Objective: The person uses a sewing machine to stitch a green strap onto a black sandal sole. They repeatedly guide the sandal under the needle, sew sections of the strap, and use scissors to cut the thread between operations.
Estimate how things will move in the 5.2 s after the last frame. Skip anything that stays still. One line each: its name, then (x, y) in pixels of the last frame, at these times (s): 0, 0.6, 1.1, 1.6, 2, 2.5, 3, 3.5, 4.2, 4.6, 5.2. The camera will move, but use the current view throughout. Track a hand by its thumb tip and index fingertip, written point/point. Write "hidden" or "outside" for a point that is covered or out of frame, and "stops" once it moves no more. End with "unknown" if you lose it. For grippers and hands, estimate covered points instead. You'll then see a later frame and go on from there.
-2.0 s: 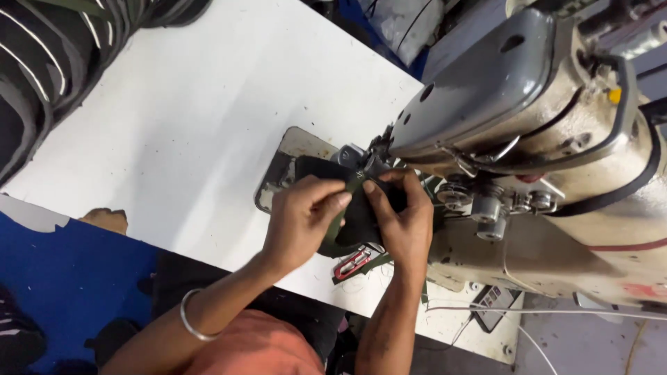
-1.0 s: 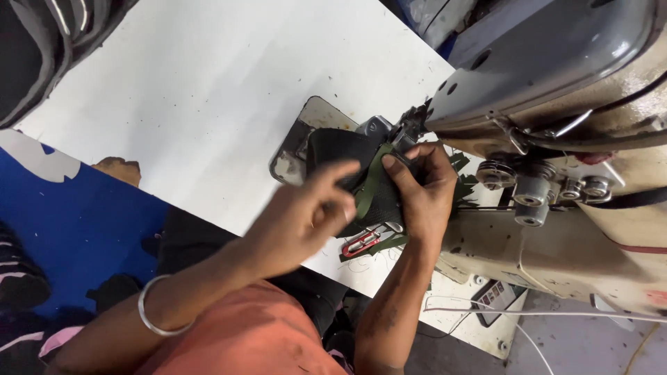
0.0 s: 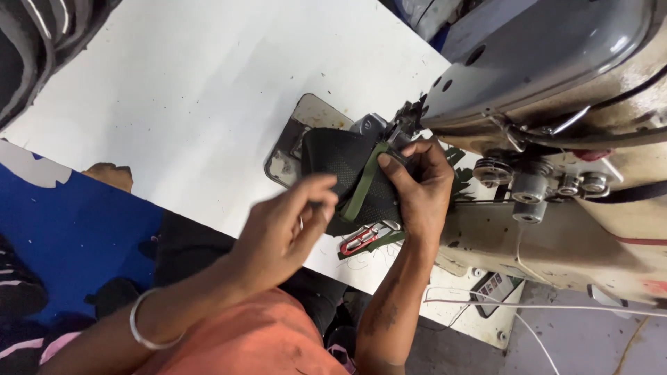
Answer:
black shoe upper with logo: (347, 177) (361, 177) (364, 170) (360, 172) (365, 171) (358, 173) (352, 167) (370, 165) (363, 143) stops
green strap: (366, 182) (370, 180) (369, 177) (371, 177) (373, 173) (369, 174) (371, 165) (372, 169) (381, 146) stops
left hand: (327, 211)/(330, 182) (376, 151)/(376, 130) (376, 152)/(373, 138) (380, 145)/(382, 135) (386, 142)/(382, 128) (385, 144)/(375, 129) (381, 139)/(374, 118) (383, 154)/(391, 149) (363, 168)/(370, 164) (371, 160)/(377, 153) (363, 168)/(372, 162)
right hand: (385, 159)/(402, 156) (387, 156)/(403, 153) (385, 157)/(404, 149) (393, 147)/(413, 142) (397, 144)/(407, 142) (396, 145)/(410, 143) (402, 141)/(407, 137) (402, 141)/(402, 141) (399, 137)/(406, 134) (401, 136)/(406, 130) (404, 134)/(417, 126)

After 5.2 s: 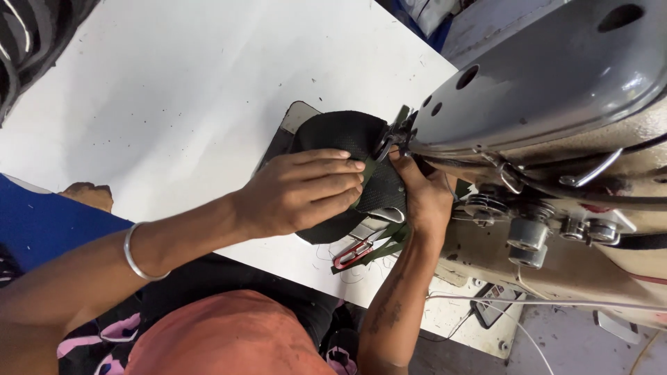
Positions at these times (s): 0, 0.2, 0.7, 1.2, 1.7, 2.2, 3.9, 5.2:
black shoe upper with logo: (346, 167) (345, 166) (344, 165) (341, 166) (344, 163) (345, 155) (328, 159) (354, 153)
left hand: (347, 197)/(356, 191) (346, 199)/(354, 194) (341, 205)/(351, 198) (341, 206)/(346, 197) (343, 203)/(341, 197) (345, 197)/(341, 190) (345, 180)/(341, 174) (359, 149)/(359, 136)
right hand: (396, 152)/(410, 142) (397, 153)/(411, 141) (399, 150)/(416, 138) (397, 158)/(409, 148) (382, 165)/(391, 154) (410, 152)/(417, 140) outside (386, 159)/(402, 152)

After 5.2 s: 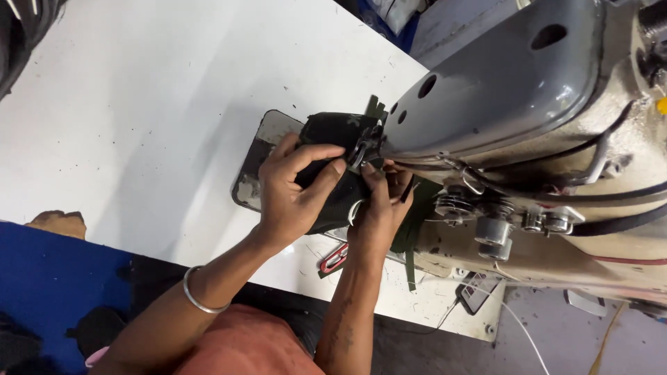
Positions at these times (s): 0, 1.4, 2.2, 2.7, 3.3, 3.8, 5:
black shoe upper with logo: (336, 170) (326, 170) (355, 225) stops
green strap: hidden (347, 194) (388, 249) stops
small bunch of green strips: (374, 108) (374, 108) (357, 66) (281, 69) (201, 192) (407, 204) hidden
pile of green strips: (417, 217) (417, 217) (417, 217) (417, 217) (417, 217) (417, 217) (446, 226)
left hand: (341, 164)/(339, 151) (331, 211)/(341, 184) (348, 92)/(341, 25) (306, 65)/(308, 64) (200, 217)/(200, 224) (398, 183)/(398, 176) (373, 285)/(381, 272)
right hand: (370, 169)/(385, 161) (347, 234)/(379, 196) (396, 137)/(404, 131) (414, 117)/(419, 114) (435, 207)/(438, 196) (414, 290)/(429, 287) (435, 227)/(439, 223)

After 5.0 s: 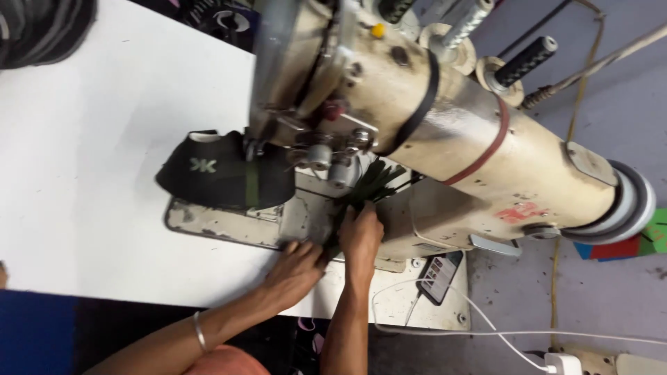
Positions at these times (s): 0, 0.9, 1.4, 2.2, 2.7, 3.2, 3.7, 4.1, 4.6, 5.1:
black shoe upper with logo: (227, 172) (227, 172) (227, 172) (227, 172) (227, 172) (227, 172) (233, 162) (236, 165) (239, 158) (237, 142)
green strap: (251, 184) (251, 184) (251, 184) (251, 184) (251, 184) (251, 184) (245, 180) (254, 182) (259, 171) (256, 154)
pile of green strips: (360, 198) (368, 215) (368, 215) (351, 211) (372, 212) (356, 212) stops
left hand: (315, 271)/(321, 258) (337, 206)/(334, 192) (359, 286)/(357, 278) (386, 163)/(387, 156) (371, 221)/(360, 197) (256, 233)/(234, 196) (251, 186)/(257, 163) (245, 182)/(257, 162) (262, 194)/(268, 178) (258, 179)/(263, 157)
right hand: (358, 206)/(362, 203) (366, 282)/(377, 268) (349, 313)/(348, 309) (314, 315)/(314, 313) (320, 301)/(329, 287) unknown

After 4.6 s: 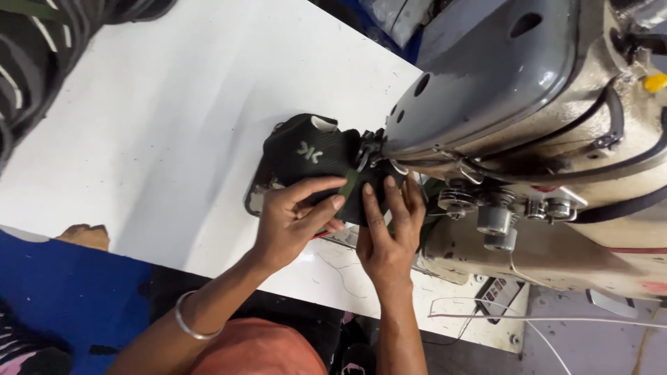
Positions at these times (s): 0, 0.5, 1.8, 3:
black shoe upper with logo: (325, 167) (327, 150) (319, 133) (339, 147)
green strap: (349, 185) (349, 167) (346, 114) (369, 126)
left hand: (338, 203)/(344, 183) (339, 189)/(344, 159) (334, 127)/(341, 91) (362, 96)/(365, 105)
right hand: (372, 209)/(366, 185) (376, 209)/(368, 170) (321, 263)/(319, 248) (331, 263)/(332, 255)

